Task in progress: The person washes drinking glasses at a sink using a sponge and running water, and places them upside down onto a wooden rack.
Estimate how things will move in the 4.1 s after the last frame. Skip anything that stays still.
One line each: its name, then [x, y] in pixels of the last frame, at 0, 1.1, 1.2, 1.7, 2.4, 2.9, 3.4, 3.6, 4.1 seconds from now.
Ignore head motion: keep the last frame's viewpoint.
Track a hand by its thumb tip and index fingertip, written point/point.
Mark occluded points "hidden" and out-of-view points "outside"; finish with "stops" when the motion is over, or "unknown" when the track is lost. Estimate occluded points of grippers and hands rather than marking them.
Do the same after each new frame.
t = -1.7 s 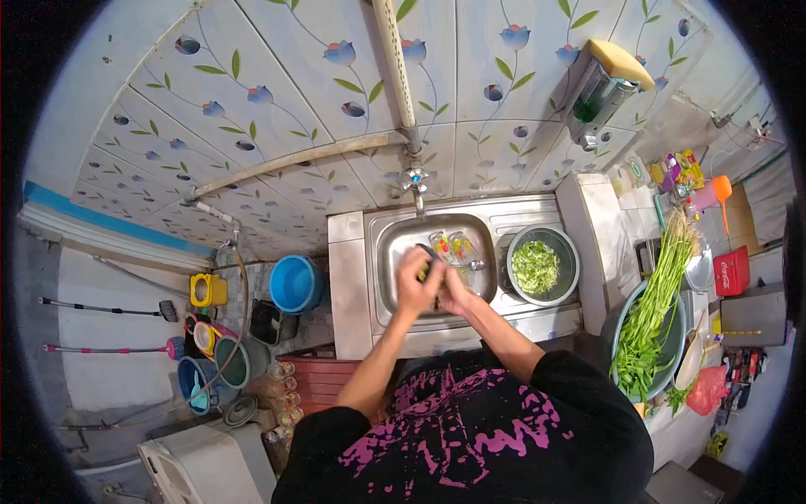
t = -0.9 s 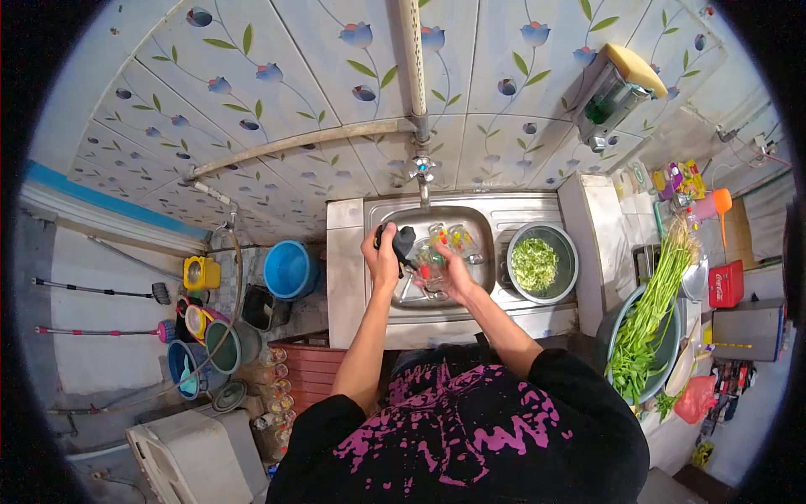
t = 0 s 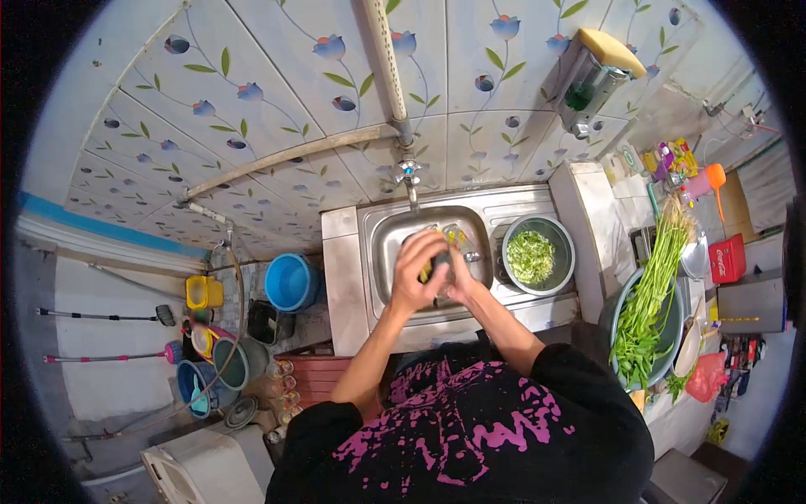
clear drinking glass with fruit print: [445, 271] [410, 311] [406, 316] [408, 312] [480, 291] [473, 283] [454, 259] [433, 259] [427, 259]
dark grey and yellow sponge cloth: [433, 265] [383, 317] [378, 317] [387, 314] [461, 312] [464, 305] [453, 299] [430, 288] [410, 271]
left hand: [450, 270]/[445, 257] [400, 330]/[398, 310] [398, 334]/[398, 313] [397, 310]/[391, 282] [457, 286]/[467, 278] [461, 280]/[459, 274] [444, 272]/[453, 269] [426, 262]/[432, 258] [413, 256]/[417, 247]
right hand: [443, 242]/[422, 251] [423, 279]/[390, 285] [419, 286]/[386, 290] [423, 289]/[389, 286] [500, 264]/[465, 259] [484, 266]/[464, 258] [464, 230]/[446, 228] [443, 235]/[428, 230] [443, 234]/[417, 228]

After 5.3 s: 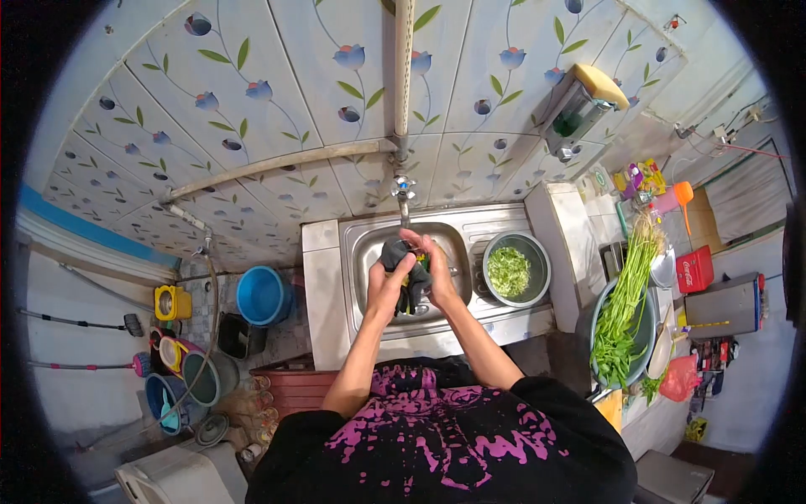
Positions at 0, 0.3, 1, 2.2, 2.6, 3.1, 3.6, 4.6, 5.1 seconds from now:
clear drinking glass with fruit print: [414, 261] [414, 257] [425, 258] [425, 255] [422, 268] [413, 268] [413, 265] [416, 276] [419, 281]
dark grey and yellow sponge cloth: [404, 270] [412, 283] [424, 286] [419, 273] [401, 282] [387, 260] [385, 263] [406, 282] [408, 289]
left hand: [411, 256]/[410, 253] [423, 271]/[421, 269] [430, 272]/[428, 271] [425, 250]/[424, 254] [402, 250]/[401, 263] [386, 244]/[380, 229] [383, 277]/[382, 247] [403, 280]/[406, 282] [405, 298]/[411, 296]
right hand: [430, 233]/[402, 235] [430, 226]/[410, 236] [442, 220]/[407, 230] [448, 226]/[418, 220] [438, 241]/[415, 247] [416, 269]/[410, 261] [427, 253]/[422, 255] [414, 259]/[418, 260] [425, 258]/[420, 261]

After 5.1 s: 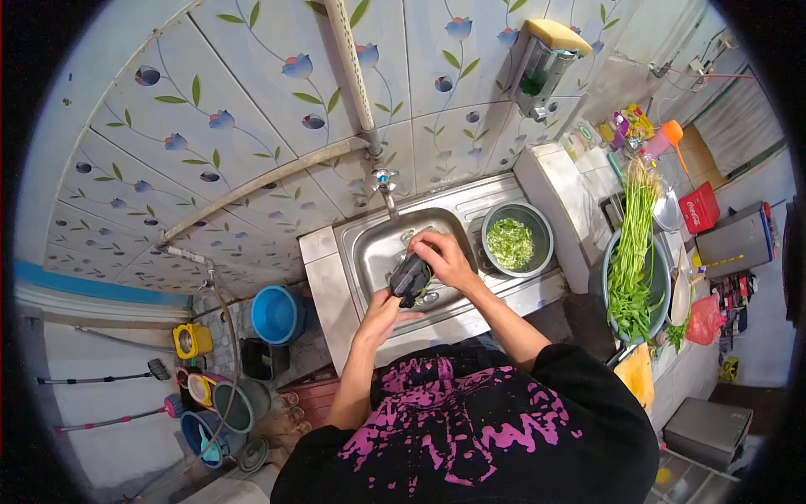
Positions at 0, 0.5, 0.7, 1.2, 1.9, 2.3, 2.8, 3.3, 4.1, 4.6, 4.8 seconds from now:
clear drinking glass with fruit print: [414, 270] [415, 266] [410, 257] [418, 257] [424, 250] [420, 257] [418, 246] [411, 264] [405, 266] [402, 256] [413, 266]
dark grey and yellow sponge cloth: [408, 280] [406, 268] [404, 264] [407, 270] [411, 263] [409, 265] [399, 262] [402, 271] [397, 271] [392, 269] [404, 275]
left hand: [406, 290]/[412, 286] [401, 274]/[406, 253] [404, 274]/[407, 255] [390, 276]/[408, 264] [409, 270]/[416, 254] [411, 272]/[409, 250] [393, 269]/[398, 247] [391, 270]/[394, 249] [386, 271]/[392, 253] [394, 279]/[402, 266] [395, 276]/[402, 262]
right hand: [416, 246]/[412, 249] [414, 238]/[413, 254] [416, 228]/[413, 234] [425, 231]/[419, 241] [425, 240]/[422, 229] [420, 228]/[423, 241] [413, 233]/[411, 224] [403, 239]/[409, 253] [401, 236]/[404, 255] [405, 242]/[411, 244] [406, 249]/[413, 262]

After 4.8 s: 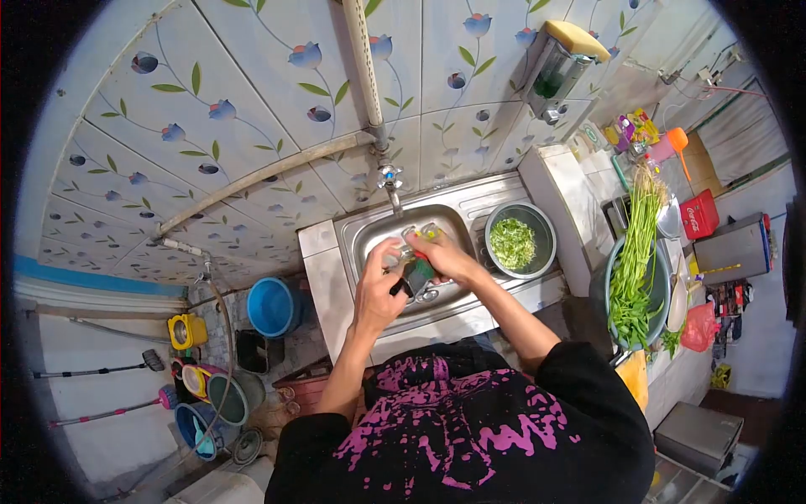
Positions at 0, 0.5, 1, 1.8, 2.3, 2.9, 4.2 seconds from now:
dark grey and yellow sponge cloth: [409, 277] [405, 270] [411, 273] [403, 273] [393, 270] [387, 272] [417, 252]
left hand: [400, 278]/[408, 264] [395, 267]/[413, 251] [410, 277]/[408, 245] [402, 268]/[405, 251] [387, 269]/[395, 259] [385, 275]/[386, 255] [401, 264]/[405, 238]
right hand: [412, 249]/[418, 263] [425, 247]/[423, 242] [414, 244]/[422, 259] [405, 241]/[412, 254] [412, 245]/[412, 242] [422, 235]/[423, 233] [453, 227]/[413, 224]

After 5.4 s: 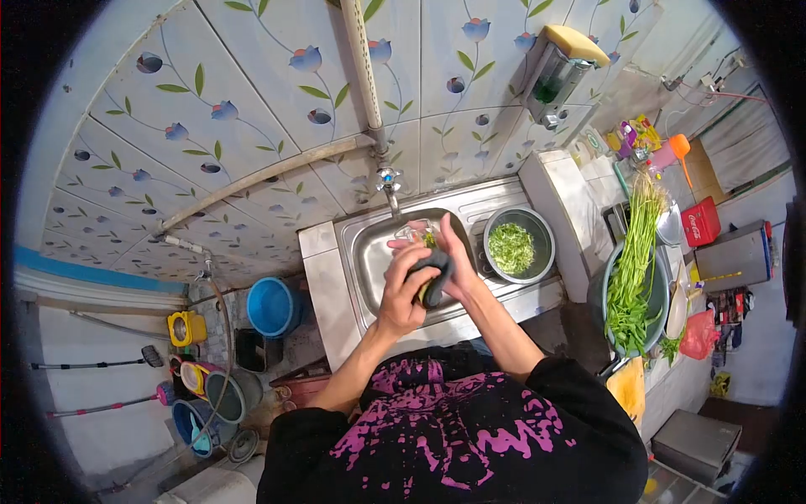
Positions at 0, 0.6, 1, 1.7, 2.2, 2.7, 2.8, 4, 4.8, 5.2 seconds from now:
clear drinking glass with fruit print: [426, 249] [420, 262] [422, 260] [411, 254] [416, 260] [414, 260] [412, 260] [417, 262] [416, 249] [413, 259]
dark grey and yellow sponge cloth: [431, 276] [410, 247] [413, 250] [383, 236] [391, 238] [387, 238] [382, 234] [404, 248] [418, 275] [405, 254]
left hand: [422, 282]/[429, 264] [414, 266]/[416, 246] [422, 267]/[418, 247] [398, 240]/[387, 223] [408, 251]/[405, 241] [411, 244]/[397, 226] [406, 242]/[391, 224] [417, 249]/[412, 239] [428, 274]/[424, 261] [418, 253]/[415, 244]

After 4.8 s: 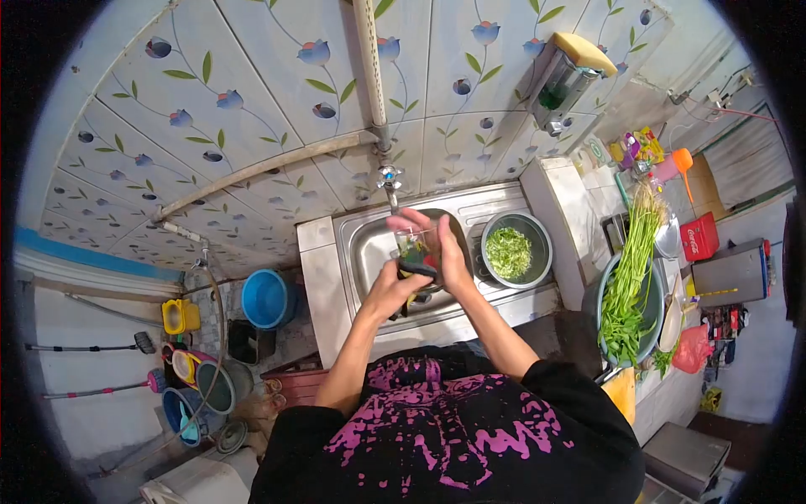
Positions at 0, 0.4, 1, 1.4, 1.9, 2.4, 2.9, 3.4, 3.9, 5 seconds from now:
clear drinking glass with fruit print: [413, 248] [410, 258] [413, 254] [383, 260] [370, 316] [388, 374] [385, 451] [318, 435] [286, 404] [277, 394]
dark grey and yellow sponge cloth: [414, 275] [402, 252] [399, 250] [382, 293] [341, 328] [340, 338] stops
left hand: [424, 274]/[421, 260] [416, 253]/[412, 243] [405, 239]/[411, 232] [366, 265]/[382, 260] [349, 333]/[320, 331] [403, 387]/[373, 373] [393, 449]/[369, 446] [328, 435]/[308, 433] [294, 399]/[280, 401] [297, 398]/[287, 403]
right hand: [444, 217]/[412, 213] [439, 227]/[409, 218] [417, 236]/[419, 216] [364, 279]/[389, 236] [365, 334]/[370, 293] [386, 388]/[377, 358] [391, 460]/[369, 439] [327, 440]/[307, 423] [300, 407]/[292, 390] [318, 396]/[317, 387]

